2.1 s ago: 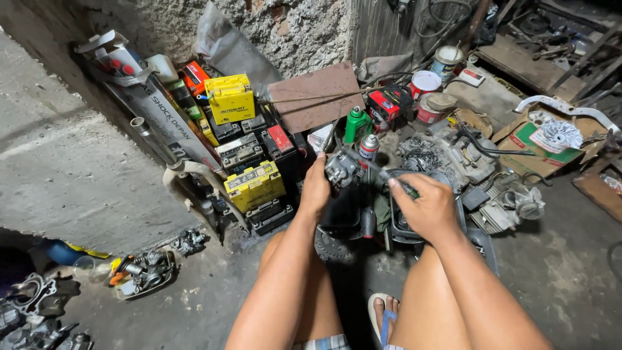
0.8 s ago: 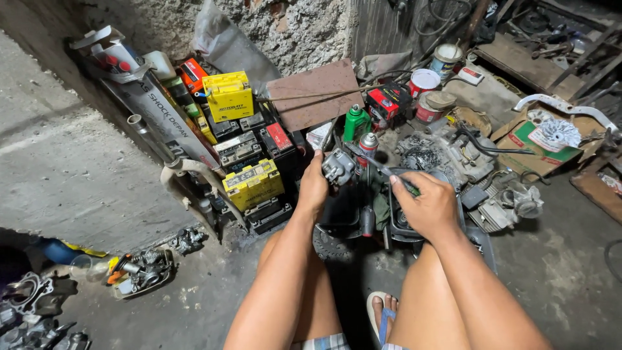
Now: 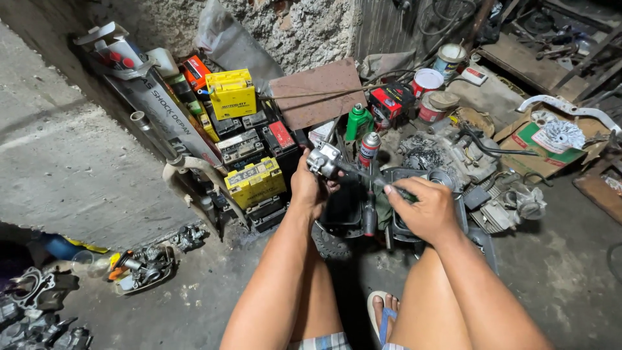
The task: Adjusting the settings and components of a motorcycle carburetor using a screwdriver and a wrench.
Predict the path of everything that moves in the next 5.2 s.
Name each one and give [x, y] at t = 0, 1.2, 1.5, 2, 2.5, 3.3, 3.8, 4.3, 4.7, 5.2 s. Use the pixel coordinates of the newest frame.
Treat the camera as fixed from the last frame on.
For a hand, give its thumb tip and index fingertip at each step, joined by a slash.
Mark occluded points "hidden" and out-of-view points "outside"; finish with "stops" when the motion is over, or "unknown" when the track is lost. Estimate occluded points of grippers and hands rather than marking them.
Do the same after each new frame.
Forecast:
silver metal carburetor: [325, 161] [325, 158] [334, 156] [335, 153] [340, 158] [344, 155] [343, 155] [342, 153] [338, 151] [337, 150]
green-handled brush: [375, 181] [389, 178] [382, 172] [384, 169] [378, 177] [378, 177] [377, 178] [383, 177] [385, 176] [395, 167]
left hand: [303, 146]/[323, 161] [299, 145]/[327, 155] [324, 148]/[338, 155] [348, 160]/[331, 139] [326, 147]/[332, 147] [336, 151]/[336, 138] [330, 147]/[336, 138] [335, 152]/[332, 133] [353, 164]/[329, 137] [351, 164]/[325, 141]
right hand: [390, 189]/[392, 192] [401, 185]/[401, 190] [398, 184]/[397, 186] [399, 180]/[398, 184] [392, 185]/[393, 187] [391, 189]/[391, 190] [391, 189]/[392, 190] [395, 188]/[397, 189] [401, 186]/[401, 187] [409, 181]/[410, 183]

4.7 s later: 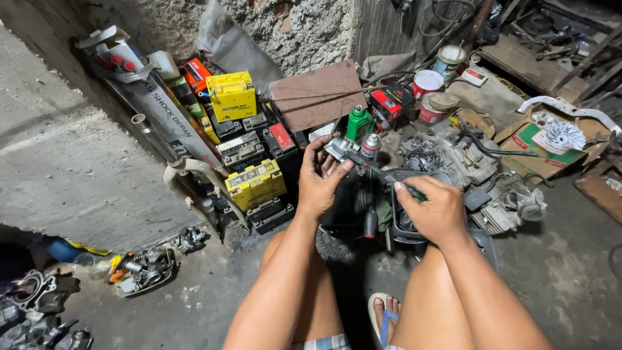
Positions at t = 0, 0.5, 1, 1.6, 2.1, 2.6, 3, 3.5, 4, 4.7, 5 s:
green-handled brush: [386, 176] [396, 167] [388, 171] [392, 167] [388, 173] [389, 173] [385, 179] [379, 179] [383, 179] [383, 179] [384, 184]
left hand: [354, 164]/[330, 137] [352, 164]/[326, 141] [356, 166]/[328, 143] [348, 159]/[326, 138] [351, 160]/[328, 137] [338, 162]/[320, 145] [325, 148]/[325, 140] [333, 150]/[334, 142] [329, 149]/[329, 142] [323, 147]/[326, 141] [314, 146]/[319, 142]

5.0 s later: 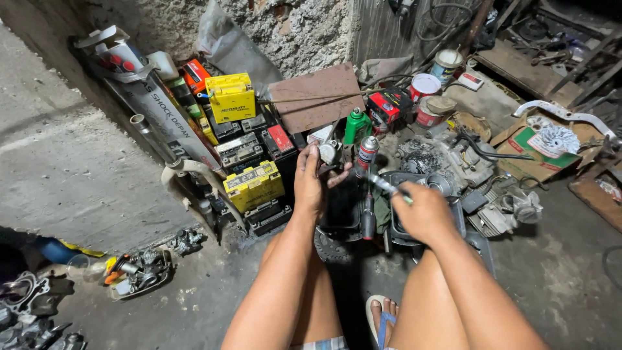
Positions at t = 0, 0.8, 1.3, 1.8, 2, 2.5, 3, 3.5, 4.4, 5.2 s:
silver metal carburetor: [328, 157] [332, 160] [332, 159] [336, 158] [330, 165] [335, 174] [333, 171] [334, 173] [346, 180] [332, 171]
green-handled brush: [382, 185] [357, 223] stops
black screwdriver with red cap: [368, 208] [368, 208] [365, 200] [366, 203] [368, 203] [373, 173] [364, 175] [385, 169] [404, 168] [373, 172]
left hand: [313, 148]/[318, 144] [320, 150]/[329, 145] [325, 151]/[322, 143] [337, 159]/[323, 141] [317, 152]/[322, 147] [347, 160]/[345, 157] [342, 158]/[340, 159] [357, 167]/[349, 168] [366, 169]/[364, 178] [344, 157]/[342, 163]
right hand: [398, 198]/[400, 196] [360, 230]/[363, 213] [368, 214]/[378, 196] [367, 214]/[382, 210] [366, 206]/[384, 206] [377, 192]/[378, 179] [366, 195]/[370, 183] [376, 186]/[382, 179] [386, 178]/[392, 169] [375, 197]/[377, 182]

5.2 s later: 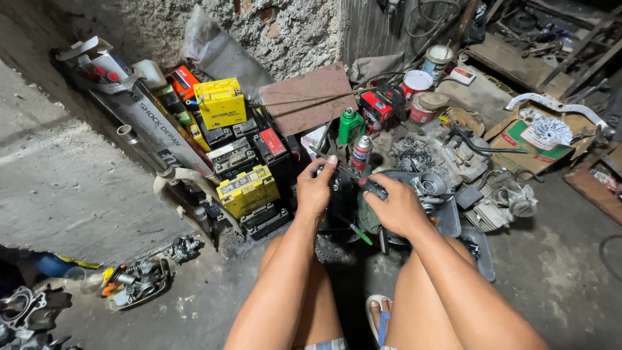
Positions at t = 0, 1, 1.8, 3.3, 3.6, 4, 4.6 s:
silver metal carburetor: [324, 173] [323, 175] [319, 175] [312, 162] stops
black screwdriver with red cap: [357, 177] [353, 181] [361, 179] [364, 196] stops
left hand: [335, 159]/[333, 164] [337, 164]/[334, 171] [303, 157]/[311, 165] [326, 158]/[313, 148] [330, 166]/[317, 152] stops

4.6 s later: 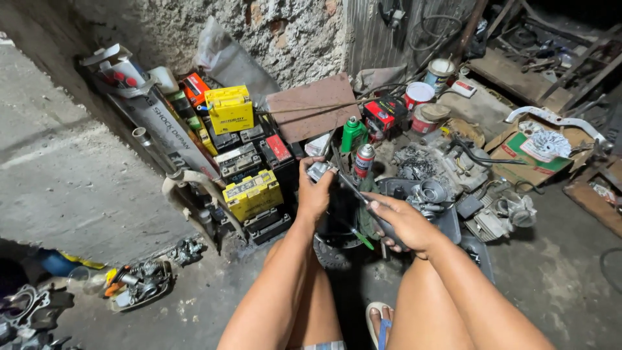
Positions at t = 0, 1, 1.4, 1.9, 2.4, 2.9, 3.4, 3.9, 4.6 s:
silver metal carburetor: [320, 172] [321, 180] [323, 180] [322, 182] [324, 181] [329, 180] stops
left hand: [334, 169]/[323, 158] [335, 171]/[330, 167] [336, 172]/[332, 170] [336, 174]/[331, 172] [337, 177]/[332, 175] [325, 159]/[322, 160] [319, 159]/[328, 163] [327, 157]/[330, 163] [335, 164]/[334, 170]
right hand: [376, 203]/[364, 193] [373, 210]/[363, 200] [371, 216]/[361, 203] [371, 220]/[363, 201] [376, 221]/[365, 197] [371, 210]/[363, 198] [372, 213]/[362, 195] [370, 215]/[363, 199] [372, 222]/[362, 204]

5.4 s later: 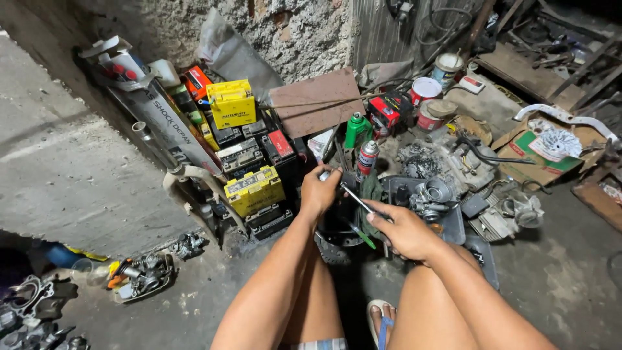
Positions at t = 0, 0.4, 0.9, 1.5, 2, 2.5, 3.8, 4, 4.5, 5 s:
left hand: [344, 172]/[340, 175] [345, 172]/[341, 173] [342, 170]/[337, 172] [325, 159]/[338, 168] [327, 159]/[341, 168] [328, 159]/[341, 169] [328, 155]/[325, 157] [327, 161]/[326, 161] [335, 159]/[331, 162] [337, 162]/[330, 166]
right hand: [374, 218]/[366, 205] [369, 224]/[363, 205] [371, 222]/[364, 200] [366, 211]/[361, 194] [368, 213]/[363, 196] [369, 213]/[365, 195] [368, 219]/[364, 197] [368, 219]/[365, 201] [368, 219]/[364, 200] [380, 214]/[371, 188]

